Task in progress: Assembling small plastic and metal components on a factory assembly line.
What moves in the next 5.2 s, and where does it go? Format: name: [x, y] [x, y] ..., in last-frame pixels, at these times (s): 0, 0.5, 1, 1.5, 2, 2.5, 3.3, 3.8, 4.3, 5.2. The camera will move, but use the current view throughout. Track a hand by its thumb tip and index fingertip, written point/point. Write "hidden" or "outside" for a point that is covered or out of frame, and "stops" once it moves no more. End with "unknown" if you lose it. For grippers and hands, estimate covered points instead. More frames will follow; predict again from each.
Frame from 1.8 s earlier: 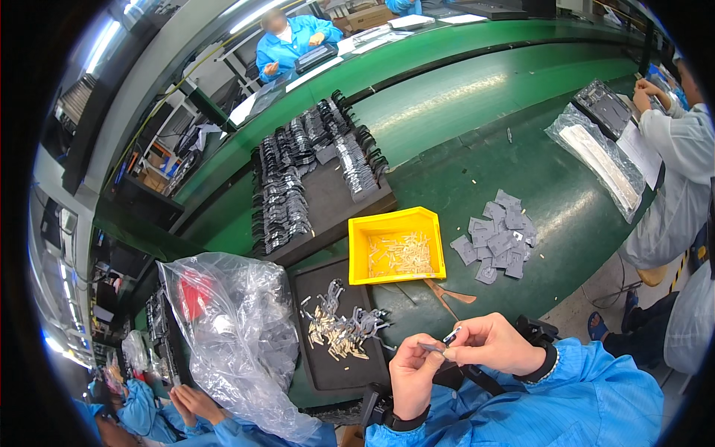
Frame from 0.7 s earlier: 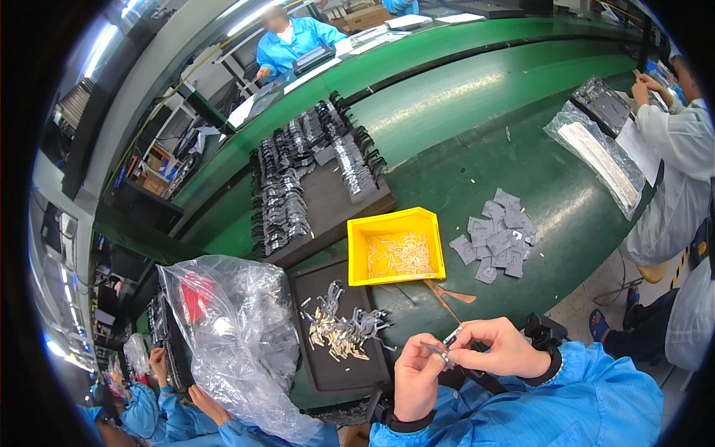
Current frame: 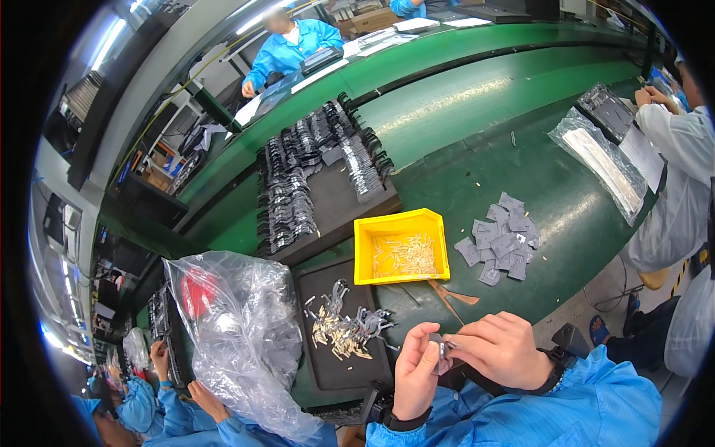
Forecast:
gray plastic plate with hinged bracket: [441, 351] [435, 359] [443, 368] [440, 355] [435, 349] [432, 351] stops
left hand: [435, 344]/[435, 324] [426, 345]/[435, 332] [443, 351]/[462, 343] [436, 355]/[443, 327] [440, 350]/[436, 331] [443, 351]/[441, 334] [441, 355]/[442, 343] [441, 357]/[440, 348] [443, 360]/[442, 350] [437, 356]/[434, 347]
right hand: [458, 351]/[455, 341] [464, 338]/[460, 327] [455, 360]/[453, 354] [459, 340]/[458, 335] [457, 361]/[460, 339] [454, 356]/[456, 345] [456, 357]/[456, 348] stops

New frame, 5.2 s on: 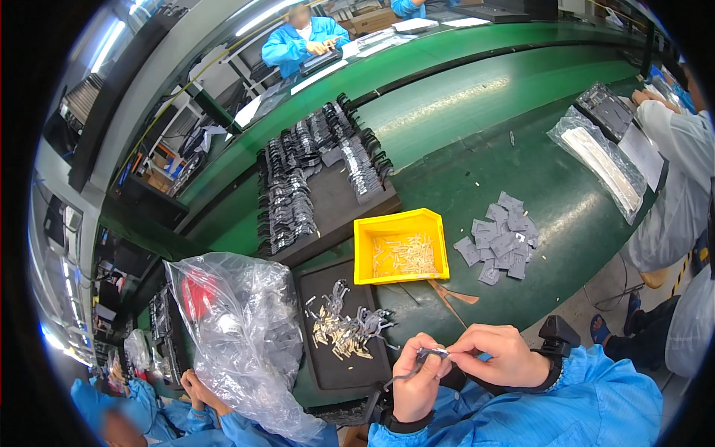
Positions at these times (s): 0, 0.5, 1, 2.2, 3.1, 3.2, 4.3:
gray plastic plate with hinged bracket: [430, 353] [427, 350] [432, 353] [443, 350] [331, 151] [332, 151] hidden
left hand: [436, 355]/[434, 346] [433, 352]/[433, 341] [443, 354]/[432, 334] [442, 351]/[447, 320] [457, 373]/[458, 366] [458, 374]/[458, 367] [370, 352]/[353, 350]
right hand: [454, 361]/[453, 352] [453, 361]/[451, 351] [451, 358]/[450, 345] [458, 365]/[446, 363] [336, 156]/[333, 154] [338, 157]/[335, 154] [438, 376]/[434, 372]

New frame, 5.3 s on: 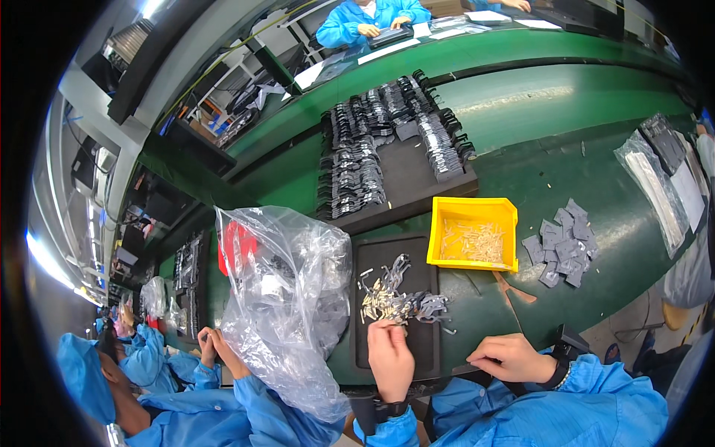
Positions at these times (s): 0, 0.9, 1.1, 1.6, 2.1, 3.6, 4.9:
thin gray plastic bracket with metal pins: [393, 322] [458, 346] [460, 342] [459, 338] [446, 332] [457, 320] [461, 321]
left hand: [396, 326]/[393, 325] [461, 349]/[460, 334] [457, 347]/[457, 337] [460, 343]/[457, 337] [445, 336]/[448, 323] [454, 332]/[452, 319] [460, 332]/[459, 314]
right hand: [476, 364]/[475, 360] [471, 348]/[467, 339] [479, 324]/[483, 308] [472, 343]/[475, 337] [505, 259]/[507, 254] [497, 240]/[502, 236] [472, 327]/[478, 322]

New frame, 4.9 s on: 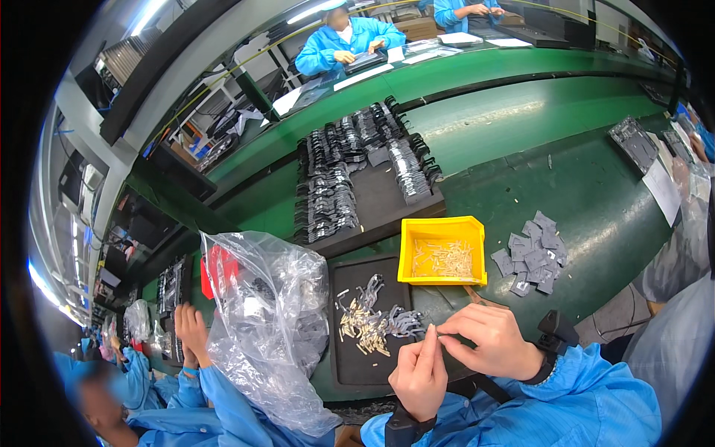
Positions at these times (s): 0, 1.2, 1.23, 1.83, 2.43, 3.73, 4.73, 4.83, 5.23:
thin gray plastic bracket with metal pins: [436, 333] [440, 340] [440, 340] [439, 339] [441, 334] [439, 352] [536, 378] [536, 372] [541, 350]
gray square plastic plate: hidden hidden hidden hidden hidden hidden [515, 290] [504, 303] [490, 324]
left hand: [437, 344]/[433, 327] [439, 343]/[429, 336] [439, 344]/[429, 336] [438, 346]/[424, 337] [439, 343]/[428, 331] [440, 344]/[422, 326] [519, 305]/[509, 288] [507, 315]/[496, 291] [489, 331]/[490, 320]
right hand: [446, 338]/[451, 333] [452, 346]/[450, 339] [452, 346]/[450, 339] [452, 343]/[450, 336] [465, 265]/[463, 258] [467, 349]/[466, 345] [542, 392]/[541, 393] [543, 387]/[542, 390] [543, 361]/[543, 364]

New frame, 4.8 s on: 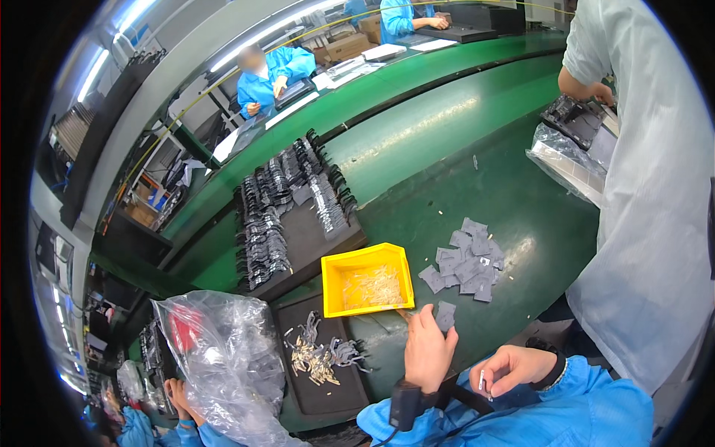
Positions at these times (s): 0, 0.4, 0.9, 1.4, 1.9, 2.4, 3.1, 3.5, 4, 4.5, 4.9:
thin gray plastic bracket with metal pins: [483, 383] [482, 362] [430, 353] [421, 348] [433, 342] [435, 346] [407, 356] [404, 361] stops
gray square plastic plate: [445, 316] [431, 340] [409, 375] [399, 374] [330, 313] [326, 300] [394, 376] stops
left hand: [451, 327]/[434, 307] [431, 348]/[431, 337] [408, 380]/[401, 364] [398, 371]/[388, 352] [335, 303]/[327, 301] [333, 296]/[328, 293] [386, 372]/[384, 359] [392, 374]/[389, 362] stops
right hand: [493, 397]/[494, 399] [485, 374]/[487, 376] [435, 367]/[435, 369] [423, 364]/[423, 368] [437, 356]/[436, 361] [438, 361]/[436, 366] [409, 373]/[408, 375] [406, 377]/[407, 380] stops

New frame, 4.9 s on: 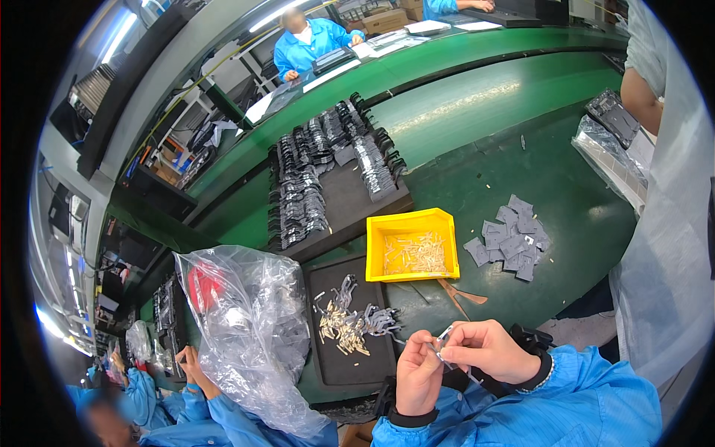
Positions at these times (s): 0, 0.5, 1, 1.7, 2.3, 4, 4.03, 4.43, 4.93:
thin gray plastic bracket with metal pins: [445, 337] [448, 338] [450, 340] [451, 337] [455, 340] [449, 377] [449, 377] [431, 369] [429, 372]
gray square plastic plate: [436, 352] [435, 350] [438, 354] [442, 349] [442, 352] [441, 375] [441, 375] [440, 360] [444, 365]
left hand: [434, 351]/[429, 339] [438, 353]/[429, 343] [444, 355]/[431, 346] [439, 349]/[435, 337] [444, 354]/[435, 342] [447, 351]/[464, 344] [447, 351]/[464, 344] [442, 364]/[436, 344] [442, 363]/[438, 355]
right hand: [445, 354]/[445, 358] [448, 357]/[448, 359] [453, 359]/[453, 360] [453, 359]/[452, 356] [456, 362]/[454, 358] [458, 367]/[454, 359] [458, 367]/[454, 359] [462, 353]/[461, 345] [459, 362]/[458, 352]

